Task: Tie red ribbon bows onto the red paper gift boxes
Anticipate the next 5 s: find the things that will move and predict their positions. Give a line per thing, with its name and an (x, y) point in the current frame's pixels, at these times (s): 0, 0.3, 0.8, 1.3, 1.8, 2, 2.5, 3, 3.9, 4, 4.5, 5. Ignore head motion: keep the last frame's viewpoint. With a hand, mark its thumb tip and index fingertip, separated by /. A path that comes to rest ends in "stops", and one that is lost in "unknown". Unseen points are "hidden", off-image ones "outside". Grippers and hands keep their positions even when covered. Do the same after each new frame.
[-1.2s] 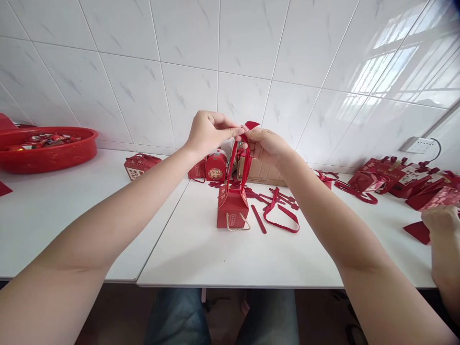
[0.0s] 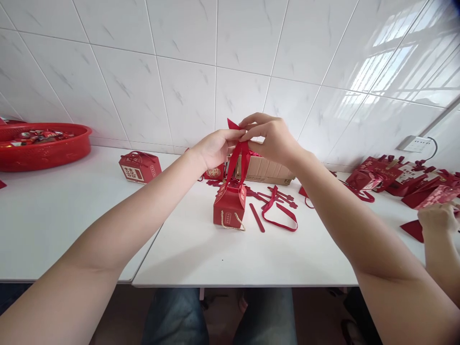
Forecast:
red gift box with gold rope handle: (229, 206) (229, 206) (229, 206) (229, 206) (233, 207) (232, 208) (232, 210) (231, 212) (230, 217) stops
red satin ribbon: (242, 149) (242, 149) (234, 188) (233, 194) (232, 194) (232, 195) (233, 197) (234, 198) (241, 208) (243, 208) (242, 208) (246, 200)
left hand: (249, 132)/(248, 139) (239, 133)/(240, 142) (189, 174)/(184, 180) (189, 193)/(179, 193) (230, 195)/(232, 191) (232, 198)/(232, 195) (229, 196)/(227, 197) (228, 196)/(224, 200) (231, 202)/(230, 203) stops
right hand: (245, 144)/(239, 148) (255, 149)/(248, 151) (293, 204)/(290, 205) (291, 207)/(289, 208) (235, 202)/(237, 183) (234, 204)/(236, 187) (240, 201)/(239, 200) (244, 201)/(247, 205) (253, 191)/(255, 203) (251, 195)/(256, 204) (249, 208)/(256, 218) (253, 202)/(246, 198)

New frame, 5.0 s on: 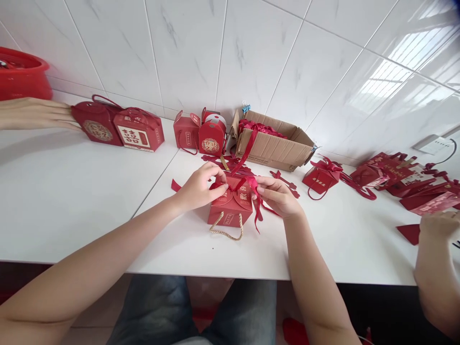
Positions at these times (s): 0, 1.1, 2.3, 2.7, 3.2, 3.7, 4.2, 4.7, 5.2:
red satin ribbon: (247, 185) (247, 192) (242, 184) (243, 186) (242, 190) (239, 186) (240, 189) stops
left hand: (227, 186)/(223, 185) (231, 183)/(223, 180) (238, 152)/(232, 148) (239, 172)/(233, 171) (242, 167)/(247, 159) (242, 159)/(241, 154) (241, 173)/(240, 172) (250, 167)/(254, 160) (242, 175)/(250, 165)
right hand: (258, 189)/(248, 183) (242, 182)/(237, 186) (232, 172)/(234, 185) (232, 173)/(234, 181) (234, 175)/(235, 185) (233, 176)/(233, 185) (233, 177)/(233, 186) (234, 177)/(236, 187) (231, 179)/(230, 187)

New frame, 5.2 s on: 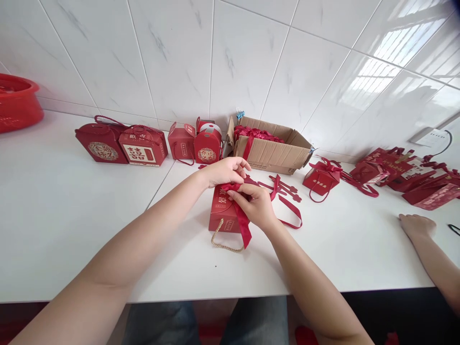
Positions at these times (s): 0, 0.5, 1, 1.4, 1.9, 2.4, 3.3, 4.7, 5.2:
red satin ribbon: (237, 202) (239, 200) (240, 191) (238, 190) (239, 194) (240, 194) (234, 193) (232, 194) (230, 194)
left hand: (241, 185)/(249, 174) (232, 194)/(231, 188) (236, 194)/(233, 185) (234, 197)/(233, 182) (234, 191)/(235, 181) (236, 190)/(237, 179) (231, 188)/(229, 189) (225, 192)/(223, 189) (215, 191)/(214, 190)
right hand: (230, 192)/(229, 199) (231, 192)/(232, 200) (234, 191)/(244, 186) (234, 189)/(240, 185) (237, 190)/(236, 192) (237, 190)/(234, 194) unknown

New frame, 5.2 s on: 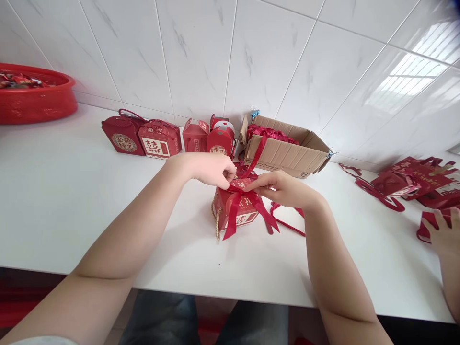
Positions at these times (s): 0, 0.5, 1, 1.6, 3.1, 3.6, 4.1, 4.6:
left hand: (225, 188)/(224, 187) (224, 187)/(221, 185) (227, 183)/(224, 179) (238, 189)/(236, 186) (238, 187)/(233, 186) (245, 188)/(231, 187) (240, 192)/(232, 188) (244, 191)/(229, 189)
right hand: (259, 191)/(241, 193) (263, 195)/(233, 189) (263, 198)/(234, 196) (244, 201)/(242, 190) (255, 199)/(254, 192) (257, 192)/(247, 193) (261, 195)/(238, 196) (260, 194)/(238, 195)

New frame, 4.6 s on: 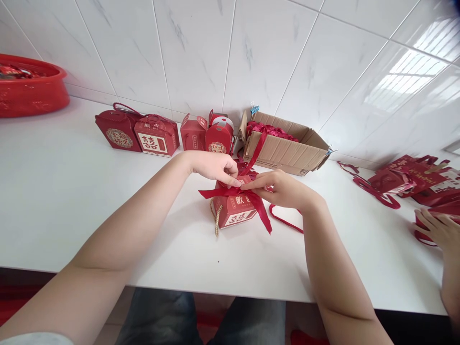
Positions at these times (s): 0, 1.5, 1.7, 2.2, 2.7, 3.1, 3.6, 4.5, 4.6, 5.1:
red gift box with gold rope handle: (234, 204) (237, 204) (238, 205) (237, 204) (233, 206) (233, 207) (233, 207) (233, 206) (233, 205) (260, 190)
red satin ribbon: (239, 191) (241, 191) (242, 190) (242, 189) (246, 189) (249, 192) (248, 192) (245, 192) (239, 192) (262, 170)
left hand: (243, 188)/(228, 186) (240, 188)/(222, 180) (242, 186)/(224, 179) (242, 189)/(222, 179) (247, 191)/(234, 181) (251, 192)/(243, 185) (244, 195)/(240, 193) (251, 185)/(245, 183) (251, 163)/(246, 163) (185, 140)/(174, 113)
right hand: (259, 191)/(237, 192) (265, 192)/(243, 193) (267, 187)/(245, 179) (265, 188)/(244, 187) (262, 189)/(249, 185) (261, 188)/(255, 185) (263, 189)/(253, 188) (261, 191)/(255, 180) (262, 197)/(254, 170) (271, 199)/(263, 159)

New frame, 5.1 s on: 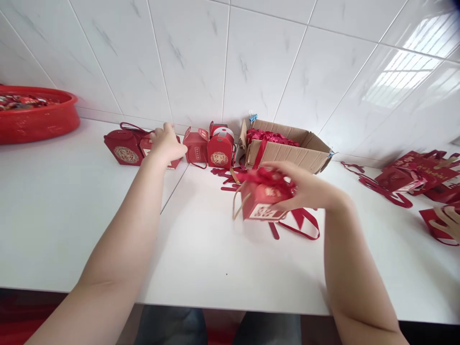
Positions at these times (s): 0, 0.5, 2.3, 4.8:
red gift box with gold rope handle: (264, 198) hidden (325, 191) (325, 191)
red satin ribbon: (264, 178) hidden hidden (355, 186)
round-topped red gift box with gold emblem: (221, 148) (221, 148) (217, 186) (228, 209)
red satin ribbon: (259, 155) (259, 155) (329, 202) (277, 233)
left hand: (188, 153)/(177, 128) (204, 156)/(202, 132) (215, 179)/(218, 172) (235, 201)/(232, 193)

